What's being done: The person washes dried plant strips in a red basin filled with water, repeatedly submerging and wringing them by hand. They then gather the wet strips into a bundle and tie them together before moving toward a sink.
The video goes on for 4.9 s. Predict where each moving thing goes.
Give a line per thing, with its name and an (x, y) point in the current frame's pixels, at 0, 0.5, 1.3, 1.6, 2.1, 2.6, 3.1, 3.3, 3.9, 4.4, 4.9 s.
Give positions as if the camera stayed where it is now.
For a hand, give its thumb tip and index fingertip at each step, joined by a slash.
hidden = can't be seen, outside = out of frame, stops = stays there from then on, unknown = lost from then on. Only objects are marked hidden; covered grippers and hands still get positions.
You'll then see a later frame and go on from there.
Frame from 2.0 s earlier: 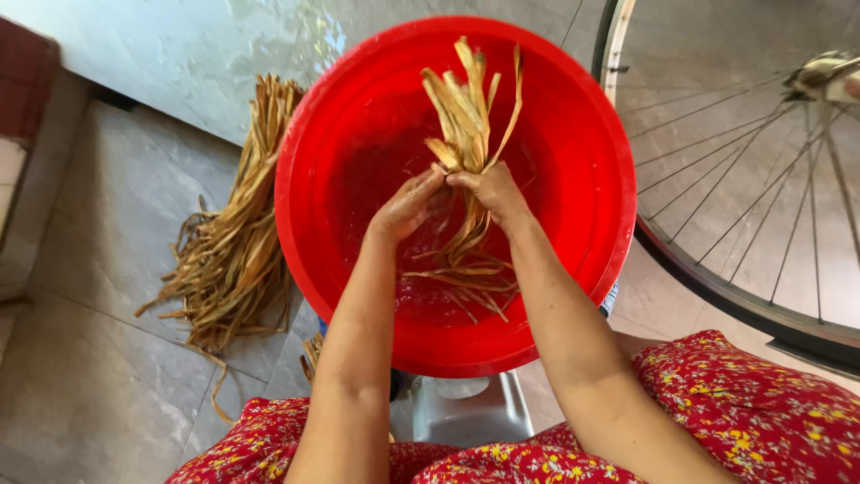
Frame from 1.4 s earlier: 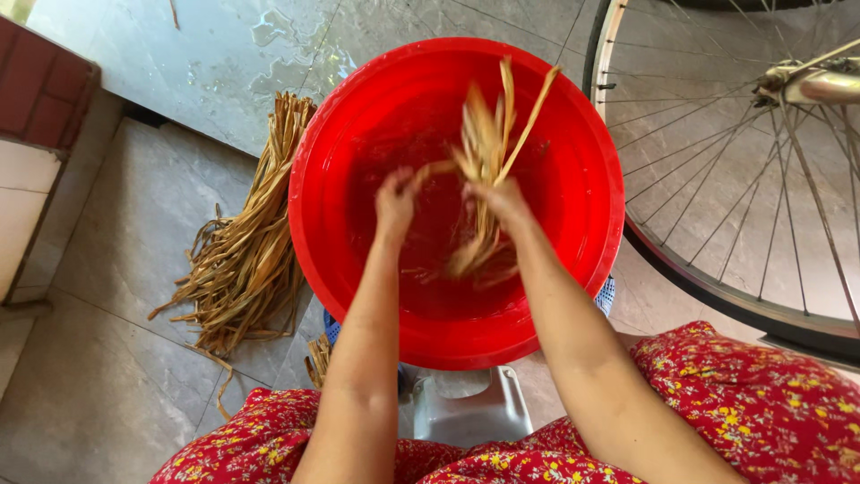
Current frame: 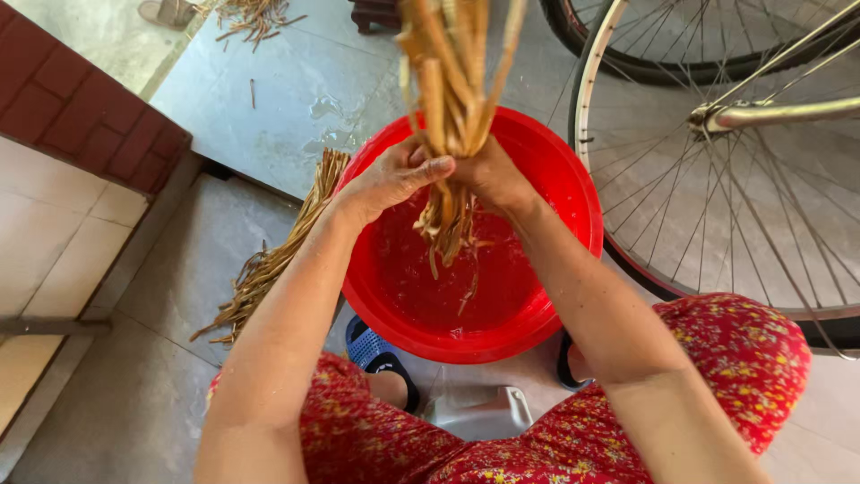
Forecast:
bundle of dried plant strips: (450, 134) (438, 110) (450, 126) (451, 130) (451, 126) (456, 119) (459, 134) (468, 155) (471, 156) (455, 150) (452, 151)
left hand: (443, 165)/(452, 140) (473, 132)/(476, 102) (473, 142)/(467, 104) (486, 161)/(479, 136) (484, 150)/(481, 136) (478, 148)/(467, 111) (483, 173)/(475, 152) (479, 191)/(479, 154) (487, 199)/(488, 135) (464, 185)/(491, 155) (453, 182)/(494, 138)
right hand: (431, 168)/(424, 151) (428, 172)/(418, 130) (444, 129)/(446, 107) (494, 44)/(497, 30) (466, 102)/(471, 78) (470, 90)/(475, 57) (504, 47)/(515, 30) (494, 36)/outside (503, 56)/(482, 33) outside (510, 67)/outside

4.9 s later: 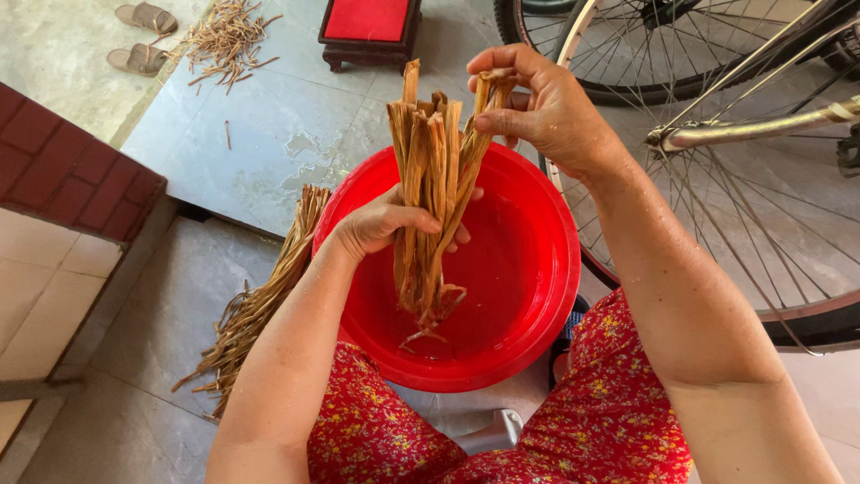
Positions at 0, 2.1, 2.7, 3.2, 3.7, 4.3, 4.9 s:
bundle of dried plant strips: (430, 195) hidden (244, 255) (276, 274) hidden hidden hidden
bundle of dried plant strips: hidden (319, 392) (319, 392) (319, 392) (319, 392) (334, 471) (282, 455)
right hand: (477, 122)/(476, 65) (511, 215)/(502, 190) (484, 240)/(473, 220) (473, 231)/(461, 214) (476, 217)/(453, 202) (458, 223)/(440, 206) (458, 218)/(440, 200)

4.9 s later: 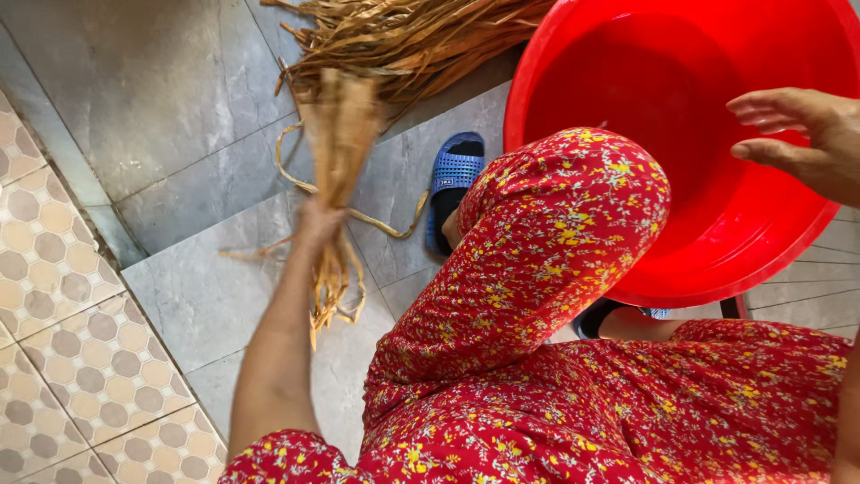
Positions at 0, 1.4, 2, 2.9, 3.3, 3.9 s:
bundle of dried plant strips: (333, 195) outside (631, 163) (725, 173) (611, 219) (699, 153)
left hand: (347, 216)/(343, 203) outside (552, 230)/(549, 214) (626, 210)/(636, 170) (615, 164)/(597, 168) (618, 102)/(613, 126)
right hand: (734, 152)/(736, 106) outside (592, 197)/(582, 197) (658, 172)/(650, 172) (586, 214)/(582, 211) (612, 152)/(609, 149)

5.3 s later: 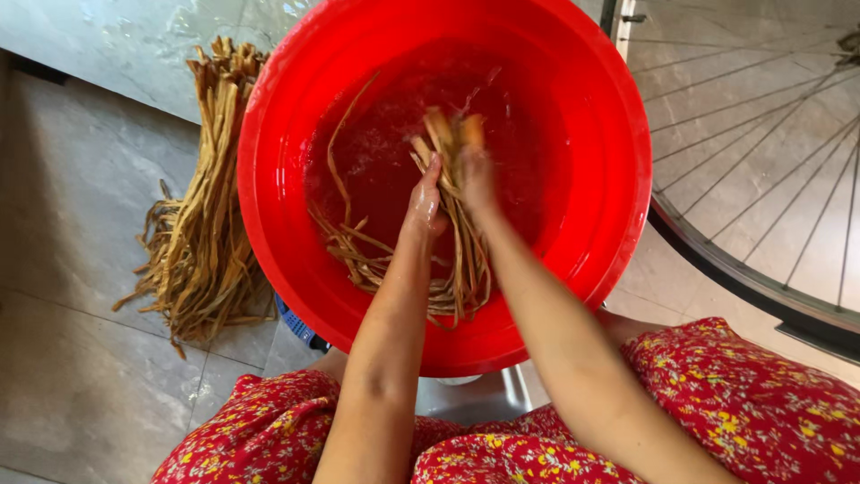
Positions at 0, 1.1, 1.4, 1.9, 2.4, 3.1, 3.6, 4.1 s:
bundle of dried plant strips: (460, 222) (450, 205) (440, 206) (388, 184) (402, 180) (421, 175) (437, 175) (454, 196)
left hand: (433, 154)/(454, 159) (393, 166)/(405, 168) (457, 210)/(443, 206) (386, 194)/(422, 172) (404, 199)/(421, 170) (416, 181)/(436, 167) (440, 169)/(442, 170) (487, 201)/(470, 188)
right hand: (458, 149)/(457, 137) (523, 159)/(520, 154) (464, 175)/(467, 183) (402, 207)/(415, 178) (414, 206)/(428, 173) (380, 238)/(377, 220) (445, 177)/(438, 179) (467, 169)/(464, 162)

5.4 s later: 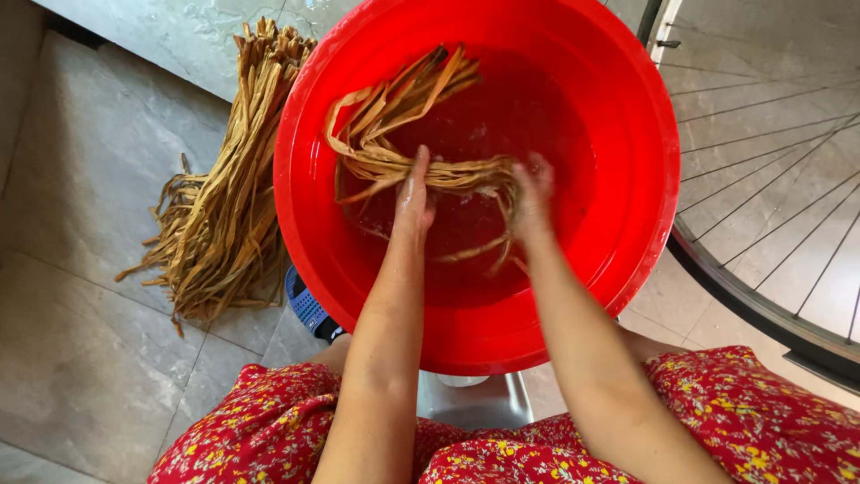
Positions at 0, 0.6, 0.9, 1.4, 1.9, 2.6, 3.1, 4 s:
bundle of dried plant strips: (396, 164) (398, 164) (387, 144) (378, 156) (416, 153) (389, 138) (390, 162) (388, 158)
left hand: (422, 150)/(428, 150) (450, 160)/(462, 159) (419, 154)/(440, 147) (398, 155)/(411, 168) (453, 168)/(469, 178) (429, 165)/(444, 165) (419, 171)/(418, 170) (416, 170)/(413, 171)
right hand: (512, 165)/(527, 154) (462, 147)/(469, 154) (447, 174)/(431, 171) (497, 161)/(524, 144) (484, 148)/(486, 141) (405, 178)/(420, 146) (524, 152)/(542, 138) (490, 162)/(507, 152)

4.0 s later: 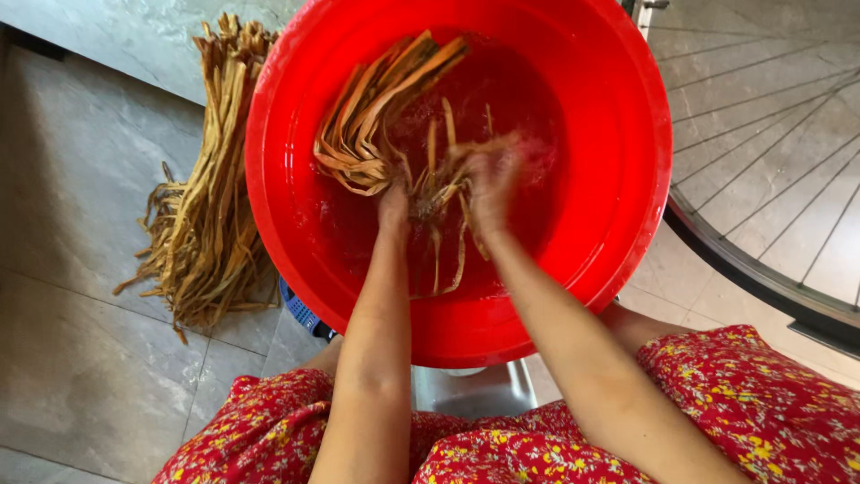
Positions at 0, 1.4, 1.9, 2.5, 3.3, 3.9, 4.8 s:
bundle of dried plant strips: (383, 164) (424, 129) (441, 186) (335, 108) (327, 113) (452, 154) (316, 248)
left hand: (411, 175)/(409, 175) (438, 180)/(427, 175) (432, 236)/(415, 221) (330, 122)/(312, 91) (346, 116)/(339, 77) (497, 234)/(433, 165) outside/(395, 74)
right hand: (482, 161)/(500, 150) (458, 124)/(450, 112) (470, 209)/(479, 210) (452, 94)/(412, 155) (439, 229)/(439, 190) (433, 23)/(395, 50) (371, 338)/(455, 62)

